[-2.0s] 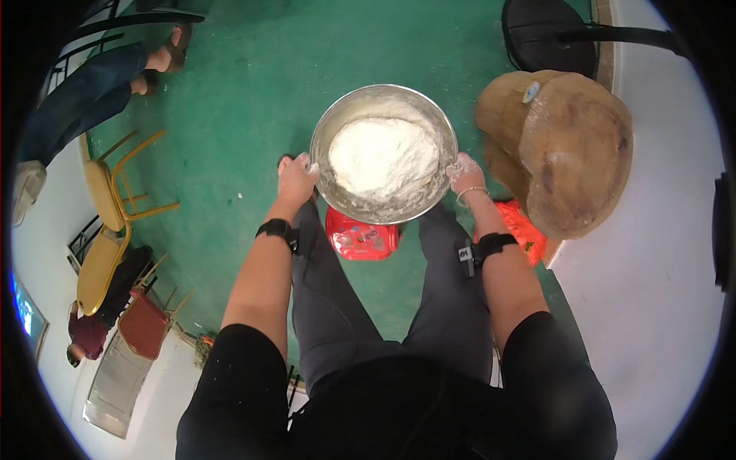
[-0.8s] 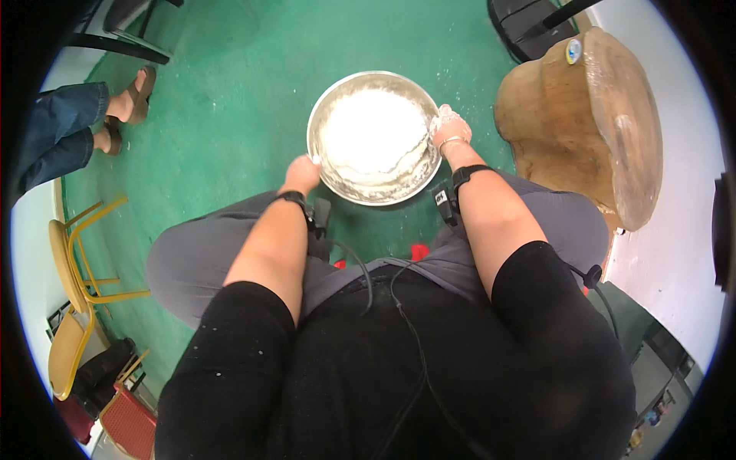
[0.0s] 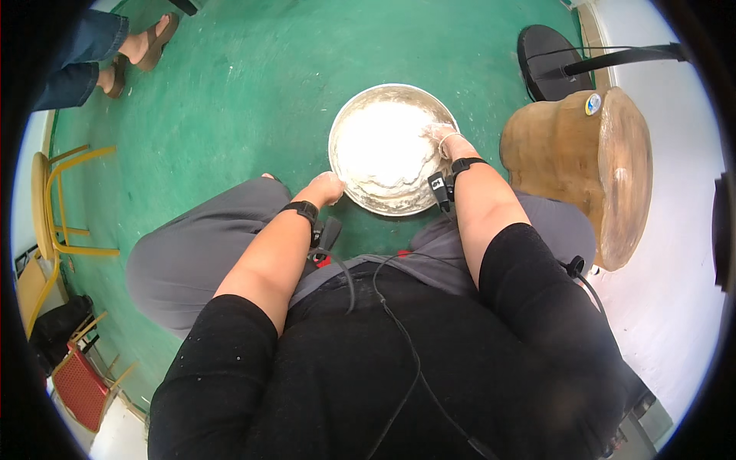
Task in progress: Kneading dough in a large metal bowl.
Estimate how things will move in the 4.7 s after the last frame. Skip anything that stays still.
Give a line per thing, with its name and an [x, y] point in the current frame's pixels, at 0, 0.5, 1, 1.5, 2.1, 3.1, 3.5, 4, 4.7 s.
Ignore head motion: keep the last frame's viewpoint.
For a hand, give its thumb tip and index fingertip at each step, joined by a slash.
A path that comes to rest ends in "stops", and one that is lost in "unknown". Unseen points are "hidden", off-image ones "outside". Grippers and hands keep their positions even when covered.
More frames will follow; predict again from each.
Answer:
large metal bowl: [394, 149] [401, 148] [374, 145] [395, 144] [400, 137] [393, 139] stops
white dough: [389, 144] [399, 136] [365, 139] [386, 137] [399, 139] [391, 141] [400, 142] [380, 142] [372, 150]
left hand: [338, 188]/[336, 190] [348, 181]/[344, 182] [321, 189]/[319, 191] [359, 184]/[359, 190] [364, 189]/[359, 201] [370, 113]/[374, 112] [392, 131]/[391, 121] [370, 175]/[378, 140] [374, 177]/[372, 168]
right hand: [425, 142]/[424, 137] [437, 140]/[428, 129] [388, 132]/[398, 122] [396, 154]/[402, 129] [391, 154]/[386, 149] [411, 122]/[418, 115] [409, 139]/[409, 133] [389, 172]/[388, 163] [384, 167]/[382, 163]

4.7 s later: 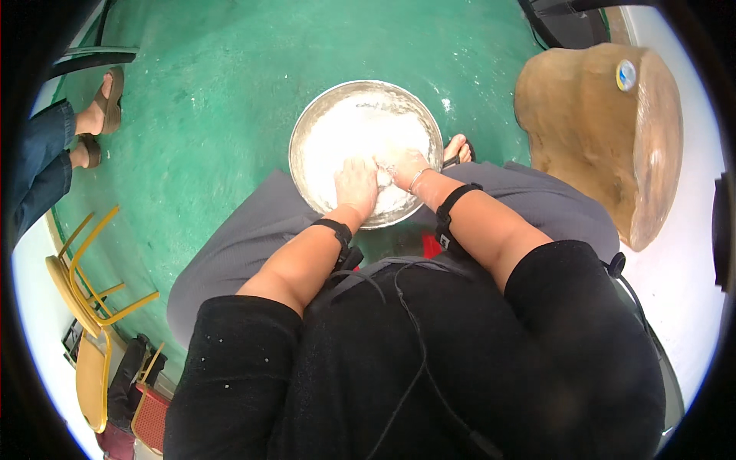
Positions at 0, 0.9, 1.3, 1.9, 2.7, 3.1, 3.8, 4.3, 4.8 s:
white dough: [363, 146] [381, 144] [381, 146] [361, 140] stops
left hand: [373, 176]/[369, 166] [388, 115]/[367, 103] [397, 130]/[379, 113] [354, 208]/[354, 180] [381, 171]/[380, 164] [369, 170]/[378, 156] [345, 171]/[339, 140] [376, 196]/[370, 174] [376, 191]/[371, 164]
right hand: [382, 162]/[379, 157] [399, 142]/[402, 129] [393, 134]/[395, 116] [378, 184]/[382, 178] [392, 160]/[388, 149] [393, 153]/[392, 149] [362, 162]/[352, 141] [395, 185]/[397, 175] [389, 165]/[386, 160]

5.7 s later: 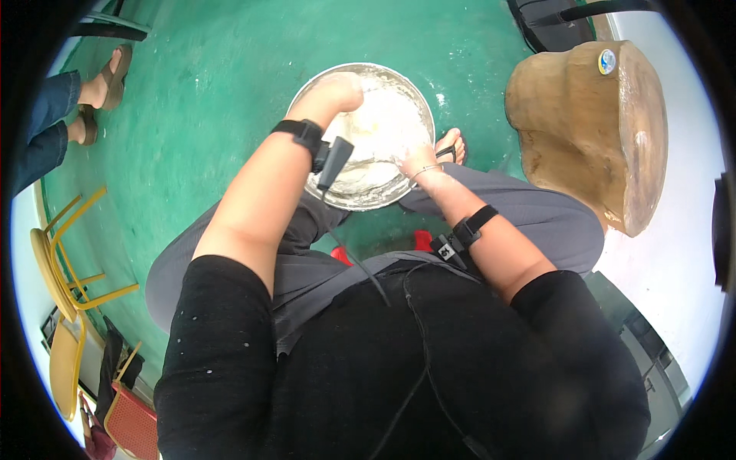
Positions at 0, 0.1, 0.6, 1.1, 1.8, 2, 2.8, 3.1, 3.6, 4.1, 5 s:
white dough: [373, 133] [384, 130] [371, 136] [364, 128] [356, 132] [359, 133] [355, 137] [361, 131] [355, 129] [353, 132] [366, 135]
left hand: [366, 105]/[355, 98] [395, 108]/[387, 99] [393, 119]/[385, 103] [346, 151]/[356, 137] [353, 181]/[353, 181] [362, 178]/[362, 176] [329, 115]/[331, 102] [344, 124]/[343, 102] [354, 170]/[351, 155] [370, 184]/[367, 176] [370, 149]/[366, 126]
right hand: [388, 147]/[390, 135] [398, 149]/[401, 139] [396, 131]/[403, 122] [376, 163]/[385, 138] [365, 177]/[362, 176] [377, 171]/[375, 172] [371, 115]/[375, 104] [369, 116]/[377, 107] [381, 171]/[376, 148] [386, 167]/[387, 163] [374, 127]/[378, 120]

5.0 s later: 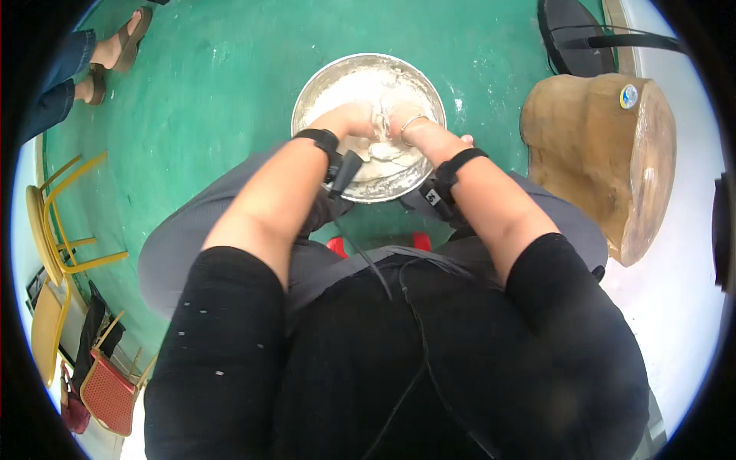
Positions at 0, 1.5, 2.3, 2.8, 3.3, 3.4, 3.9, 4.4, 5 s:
left hand: [377, 144]/[375, 120] [415, 106]/[403, 88] [369, 114]/[373, 93] [360, 182]/[360, 167] [372, 177]/[368, 172] [372, 173]/[369, 169] [373, 171]/[367, 163] [407, 106]/[393, 98] [377, 147]/[383, 130]
right hand: [385, 122]/[388, 115] [413, 125]/[416, 123] [397, 109]/[398, 86] [381, 175]/[384, 168] [387, 163]/[389, 166] [385, 155]/[387, 157] [389, 150]/[391, 147] [390, 112]/[404, 102] [376, 155]/[387, 138]

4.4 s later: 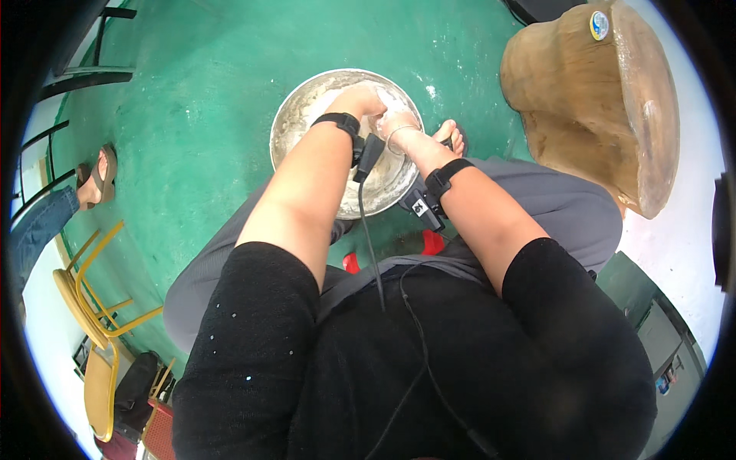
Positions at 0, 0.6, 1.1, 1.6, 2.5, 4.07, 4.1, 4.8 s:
white dough: [365, 135] [356, 135] [353, 135] [349, 138] [355, 141] [358, 138] [357, 137] [347, 139]
left hand: [384, 108]/[370, 104] [358, 161]/[360, 142] [361, 193]/[361, 184] [374, 175]/[373, 158] [302, 123]/[301, 111] [334, 117]/[325, 111] [335, 117]/[328, 112] [376, 179]/[356, 155]
right hand: [368, 120]/[381, 104] [362, 166]/[370, 147] [371, 180]/[371, 177] [384, 149]/[386, 147] [336, 148]/[338, 138] [315, 107]/[330, 109] [314, 107]/[330, 112] [357, 187]/[364, 165]

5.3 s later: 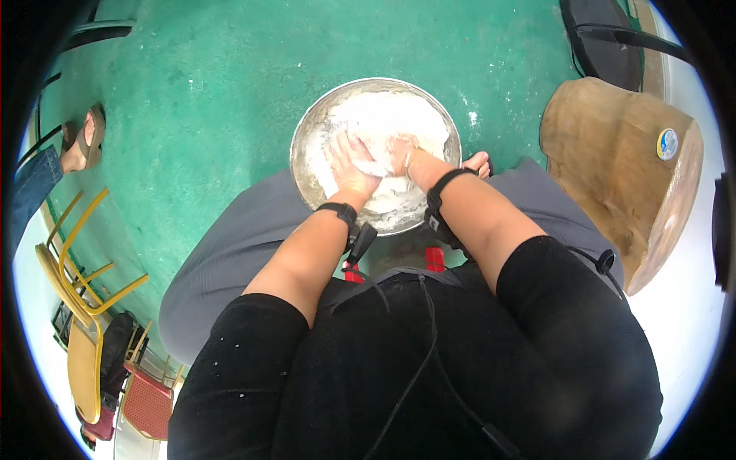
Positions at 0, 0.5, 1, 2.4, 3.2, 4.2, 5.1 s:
white dough: [379, 145] [394, 139] [401, 130] [384, 138] [385, 151] [390, 141] [383, 148]
left hand: [371, 151]/[350, 129] [406, 133]/[381, 104] [413, 66]/[388, 75] [391, 142]/[370, 115] [386, 179]/[376, 161] [397, 125]/[386, 100] [392, 196]/[392, 173]
right hand: [359, 169]/[356, 137] [388, 97]/[396, 88] [417, 79]/[423, 70] [391, 148]/[392, 137] [391, 218]/[398, 202] [402, 141]/[404, 127] [392, 210]/[395, 200]

